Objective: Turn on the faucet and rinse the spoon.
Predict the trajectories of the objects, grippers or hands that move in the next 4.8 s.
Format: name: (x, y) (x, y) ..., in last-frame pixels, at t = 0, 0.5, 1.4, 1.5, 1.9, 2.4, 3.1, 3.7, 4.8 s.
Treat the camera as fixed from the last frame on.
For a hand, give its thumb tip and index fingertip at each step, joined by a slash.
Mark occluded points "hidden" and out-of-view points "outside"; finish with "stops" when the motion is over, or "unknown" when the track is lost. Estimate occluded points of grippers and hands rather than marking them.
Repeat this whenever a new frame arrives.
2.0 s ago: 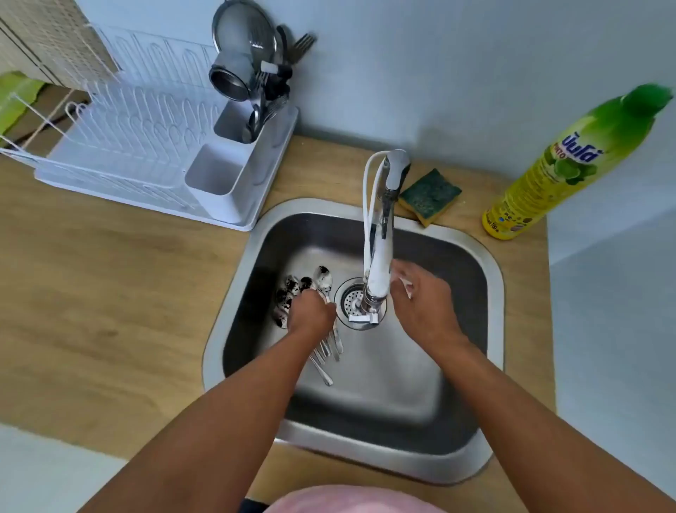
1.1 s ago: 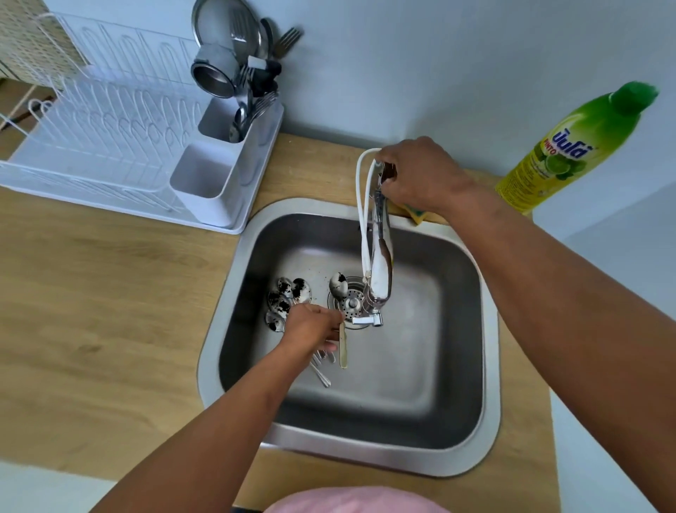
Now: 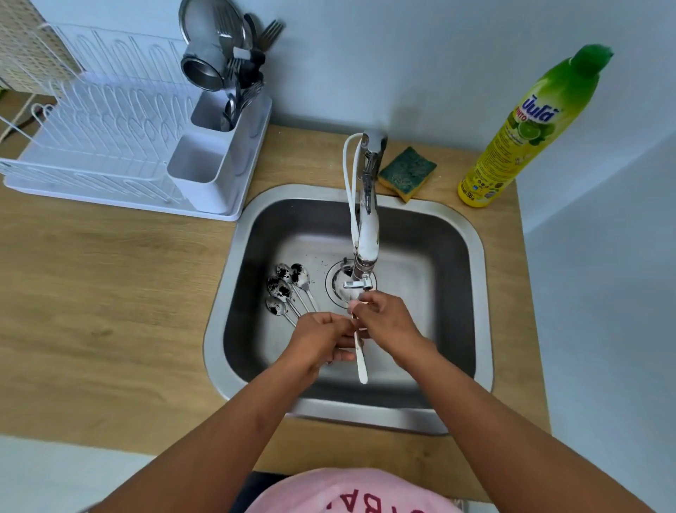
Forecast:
metal spoon: (355, 326) (352, 311) (359, 324) (360, 324) (357, 324) (357, 320) (369, 321) (369, 324) (367, 318)
left hand: (354, 326)/(355, 330) (333, 282)/(338, 289) (352, 278)/(360, 279) (348, 275)/(355, 277) (360, 276)/(363, 278) (349, 280)/(356, 280) (353, 276)/(357, 272) (368, 286)/(374, 281) (349, 279)/(355, 274)
right hand: (353, 306)/(351, 307) (338, 277)/(332, 290) (355, 292)/(348, 294) (350, 295)/(344, 298) (356, 287)/(344, 294) (344, 295)/(342, 288) (352, 285)/(349, 306) (365, 301)/(355, 314) (358, 289)/(351, 303)

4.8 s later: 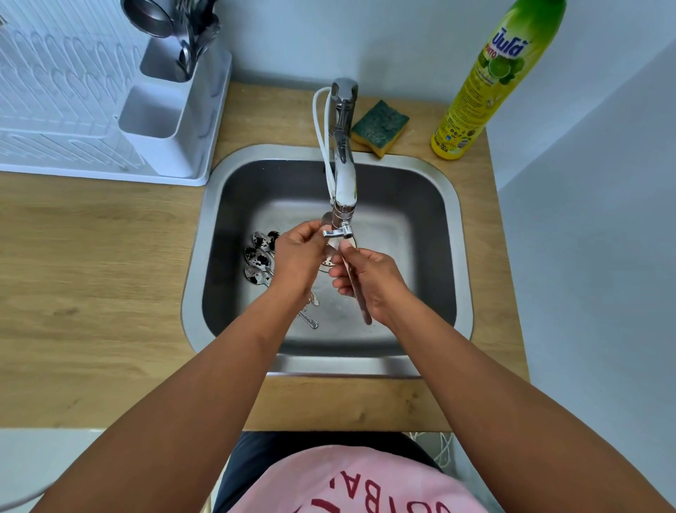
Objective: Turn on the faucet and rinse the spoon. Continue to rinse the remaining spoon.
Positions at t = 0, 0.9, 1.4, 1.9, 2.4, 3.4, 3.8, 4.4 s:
metal spoon: (350, 270) (385, 281) stops
metal spoon: hidden (297, 264) (309, 268) (343, 279) (344, 272) (346, 275) (340, 272) (343, 270)
left hand: (329, 236)/(334, 231) (302, 261)/(288, 271) (311, 271)/(310, 277) (333, 276)/(338, 280) (329, 258)/(335, 260) (327, 237)/(334, 238) (330, 238)/(329, 239) (337, 247)/(335, 232)
right hand: (339, 245)/(332, 260) (382, 267)/(382, 274) (389, 269)/(394, 278) (325, 256)/(327, 256) (332, 249)/(329, 256) (335, 244)/(326, 251) (329, 248)/(320, 252) (333, 249)/(329, 254)

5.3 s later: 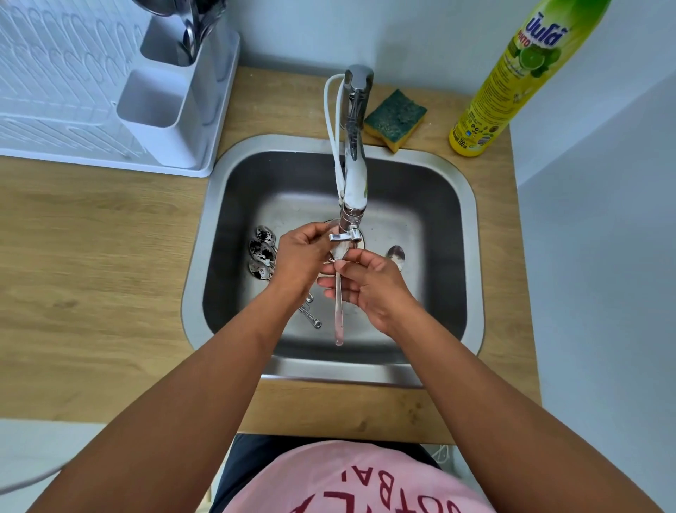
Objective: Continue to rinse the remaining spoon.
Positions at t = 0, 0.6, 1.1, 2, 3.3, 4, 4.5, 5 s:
metal spoon: (339, 288) (345, 298) (348, 273) (396, 278) (397, 288) stops
small metal spoon: (286, 263) (286, 263) (286, 263) (305, 271) (350, 275) (357, 278) (342, 259) (352, 287)
left hand: (337, 237)/(342, 234) (346, 242)/(356, 233) (313, 229)/(323, 230) (311, 269)/(311, 286) (337, 250)/(343, 247) (335, 228)/(343, 240) (330, 227)/(333, 222) (342, 240)/(349, 235)
right hand: (336, 263)/(333, 263) (340, 267)/(331, 273) (339, 252)/(336, 257) (405, 273)/(400, 269) (342, 247)/(334, 250) (345, 248)/(340, 256) (334, 241)/(329, 238) (344, 250)/(330, 266)

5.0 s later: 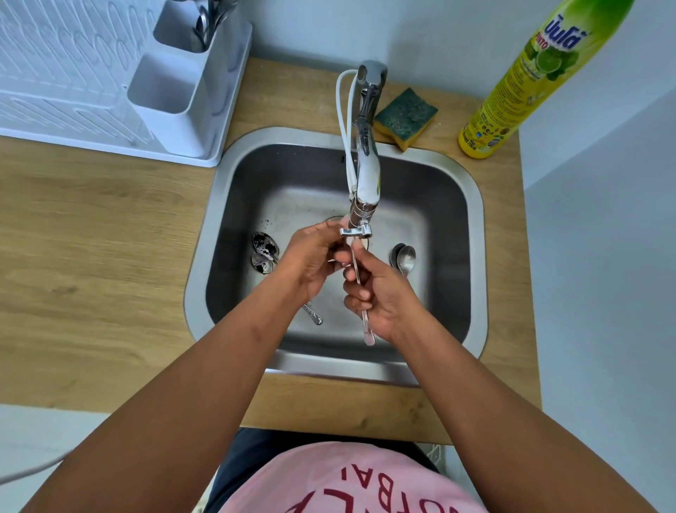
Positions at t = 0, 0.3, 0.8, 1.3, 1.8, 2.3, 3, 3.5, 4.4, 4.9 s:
small metal spoon: (359, 283) (362, 292) (362, 279) (348, 277) (346, 276) (356, 287) (411, 291) (412, 285) stops
metal spoon: (288, 273) (288, 273) (288, 273) (288, 273) (288, 273) (304, 264) (343, 261) (353, 268) (361, 266) (353, 254)
left hand: (349, 236)/(356, 232) (353, 237)/(362, 235) (348, 229)/(354, 227) (328, 217)/(332, 228) (291, 268)/(285, 277) (311, 264)/(296, 267) (343, 260)/(341, 261) (349, 270)/(352, 273) (335, 213)/(342, 222) (345, 229)/(342, 226)
right hand: (351, 246)/(337, 261) (349, 261)/(340, 274) (352, 245)/(342, 260) (335, 239)/(331, 244) (345, 245)/(342, 251) (348, 253)/(348, 256) (416, 279)/(424, 269) (342, 254)/(343, 263) (353, 236)/(335, 249) (341, 232)/(332, 242)

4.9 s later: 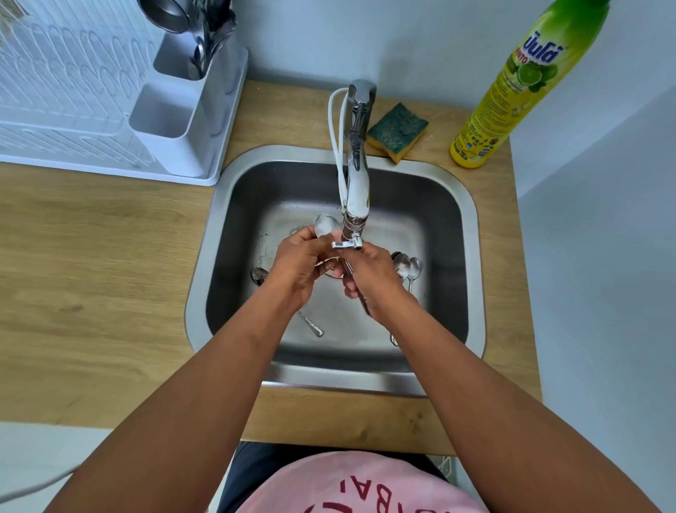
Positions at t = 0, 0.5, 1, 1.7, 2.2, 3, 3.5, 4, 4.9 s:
metal spoon: (348, 265) (355, 293) (342, 270) (351, 289) (345, 275) (412, 302) (403, 300) stops
small metal spoon: (288, 301) (288, 301) (288, 301) (288, 301) (288, 299) (345, 285) (354, 292) (357, 283) (349, 286)
left hand: (340, 241)/(338, 238) (339, 249)/(350, 242) (352, 246)/(359, 241) (319, 254)/(327, 258) (285, 293)/(281, 294) (337, 273)/(341, 271) (345, 274)/(352, 277) (334, 254)/(344, 252) (347, 229)/(354, 248)
right hand: (336, 245)/(327, 255) (335, 268)/(332, 286) (338, 266)/(333, 255) (342, 265)/(340, 264) (342, 250)/(333, 251) (410, 291)/(423, 283) (342, 262)/(341, 270) (340, 253)/(336, 263) (348, 232)/(328, 259)

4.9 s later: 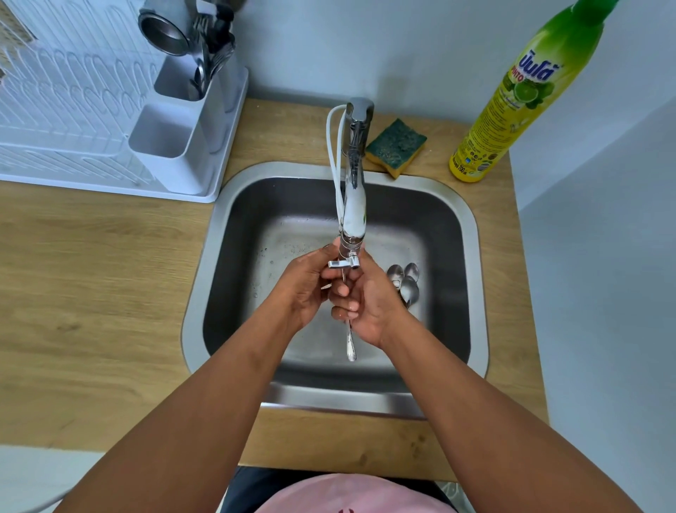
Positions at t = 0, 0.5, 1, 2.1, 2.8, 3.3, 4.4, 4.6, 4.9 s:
small metal spoon: (346, 305) (349, 307) (349, 322) (351, 304) hidden hidden hidden hidden hidden
bunch of metal spoons: hidden hidden hidden (401, 304) (347, 296) (335, 307) (341, 297) (346, 300) (352, 297)
left hand: (345, 246)/(352, 265) (343, 258)/(351, 255) (347, 268)/(355, 260) (343, 271)/(348, 268) (332, 268)/(338, 269) (329, 258)/(334, 267) (321, 253)/(323, 271) (330, 266)/(337, 281) (342, 270)/(354, 279)
right hand: (347, 248)/(326, 276) (337, 274)/(334, 269) (343, 279)/(331, 296) (397, 312)/(411, 301) (347, 291)/(336, 285) (334, 293)/(317, 308) (343, 280)/(332, 282) (346, 274)/(333, 282) (349, 279)/(334, 284)

